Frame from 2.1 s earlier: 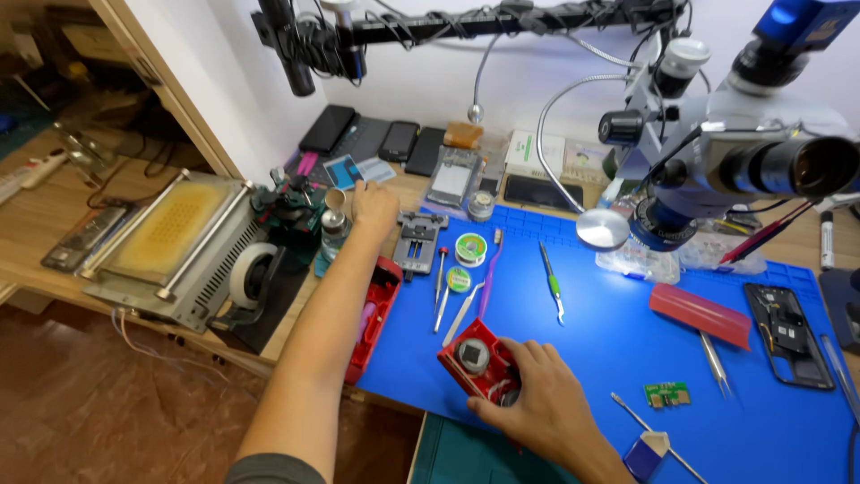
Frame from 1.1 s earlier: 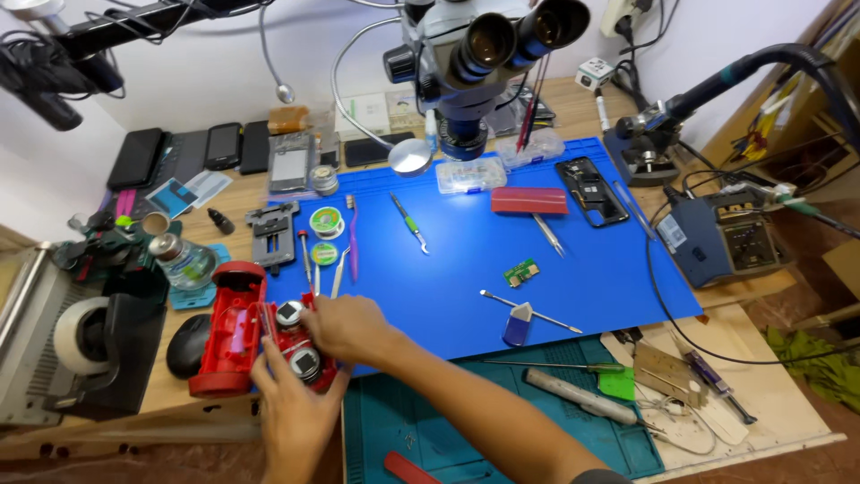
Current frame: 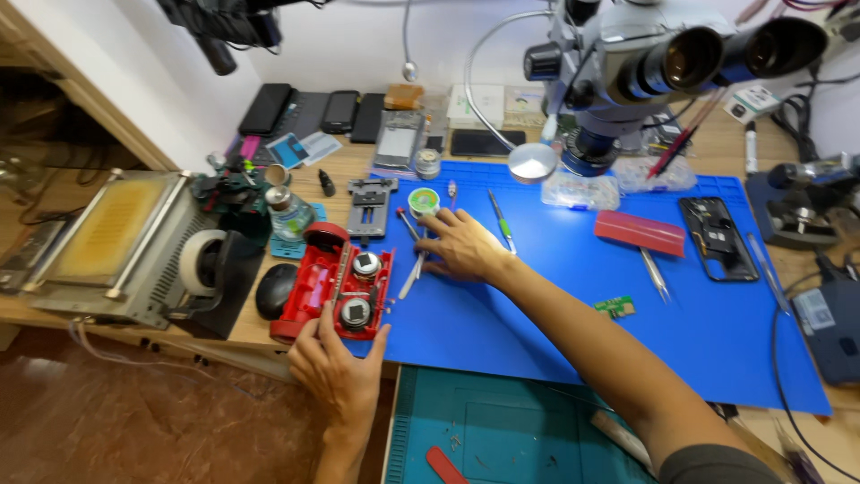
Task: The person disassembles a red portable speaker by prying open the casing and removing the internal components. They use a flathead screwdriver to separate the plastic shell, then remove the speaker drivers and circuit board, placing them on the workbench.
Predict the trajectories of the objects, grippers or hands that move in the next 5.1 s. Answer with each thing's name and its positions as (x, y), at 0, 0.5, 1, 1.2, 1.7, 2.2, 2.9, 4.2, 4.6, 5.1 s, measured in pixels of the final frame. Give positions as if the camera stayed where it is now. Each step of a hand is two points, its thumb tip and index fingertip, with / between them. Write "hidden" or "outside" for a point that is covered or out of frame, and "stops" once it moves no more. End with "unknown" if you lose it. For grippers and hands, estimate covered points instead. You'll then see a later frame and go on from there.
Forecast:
blue pry blade and thin metal spudger: (600, 358) (600, 358) (600, 358) (593, 355) (622, 358) (549, 306) (538, 289) (526, 284) (529, 286) (532, 291)
grey rotary pen and green-handled file: (621, 437) (621, 437) (621, 437) (621, 437) (621, 437) (644, 451) (764, 457) (771, 463) stops
flat red plastic strip: (447, 468) (447, 468) (447, 468) (447, 468) (447, 468) (447, 468) (447, 468) outside (493, 475) (598, 483)
pull-out tray with teal mat: (571, 433) (571, 433) (571, 433) (571, 433) (571, 433) (571, 433) (571, 433) (571, 433) (571, 433) (649, 478)
left hand: (389, 324)/(324, 305) (403, 333)/(370, 313) (613, 381)/(591, 351) (595, 375)/(588, 351) (622, 368)/(624, 362) (560, 321)/(557, 314) (545, 300)/(542, 296) (523, 294)/(525, 289) (527, 296)/(529, 292) (531, 300)/(532, 296)
right hand: (422, 269)/(415, 248) (602, 285)/(591, 272) (634, 356)/(646, 364) (644, 361)/(654, 365) (640, 386)/(635, 386) (657, 461)/(661, 454) outside (435, 470)/(441, 460) (459, 424)/(448, 398) outside

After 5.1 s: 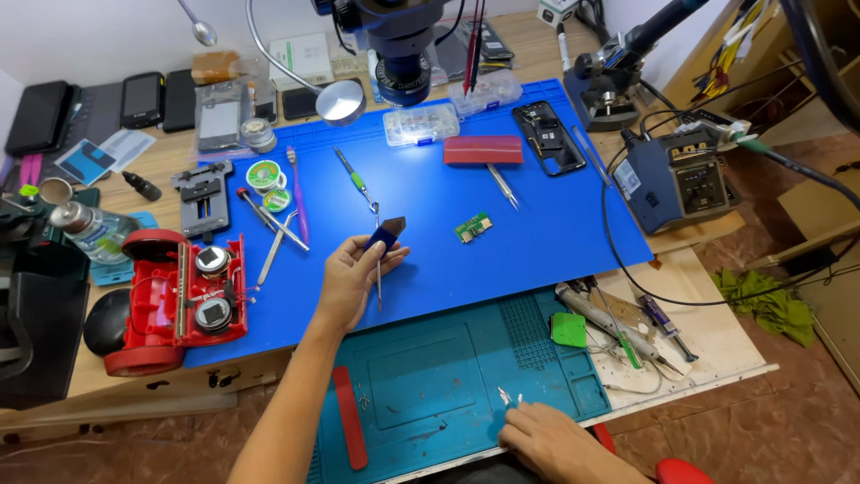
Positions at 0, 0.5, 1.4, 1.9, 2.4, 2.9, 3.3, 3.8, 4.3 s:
blue pry blade and thin metal spudger: (386, 235) (383, 239) (382, 245) (390, 250) (385, 250) (402, 207) (487, 202) (549, 182) (555, 189)
curved red speaker cover panel: (482, 149) (482, 149) (475, 146) (340, 138) (308, 126) (303, 118) stops
small green circuit board: (473, 227) (473, 227) (473, 227) (473, 227) (473, 227) (469, 223) (466, 220) (462, 215) (408, 177)
pull-out tray with teal mat: (531, 366) (523, 336) (490, 317) stops
left hand: (382, 244)/(386, 240) (380, 248)/(384, 245) (378, 249)/(373, 249) (386, 255)/(384, 255) (379, 251)/(379, 252) (403, 216)/(402, 209) (470, 177)/(472, 151) (458, 228)/(449, 212) (394, 186)/(394, 169)
right hand: (506, 440)/(508, 445) (491, 396)/(495, 396) (513, 159)/(512, 151) (380, 158)/(379, 154) (349, 139)/(353, 130) (408, 191)/(409, 192) (468, 179)/(467, 188) (541, 181)/(547, 169) (420, 177)/(413, 170)

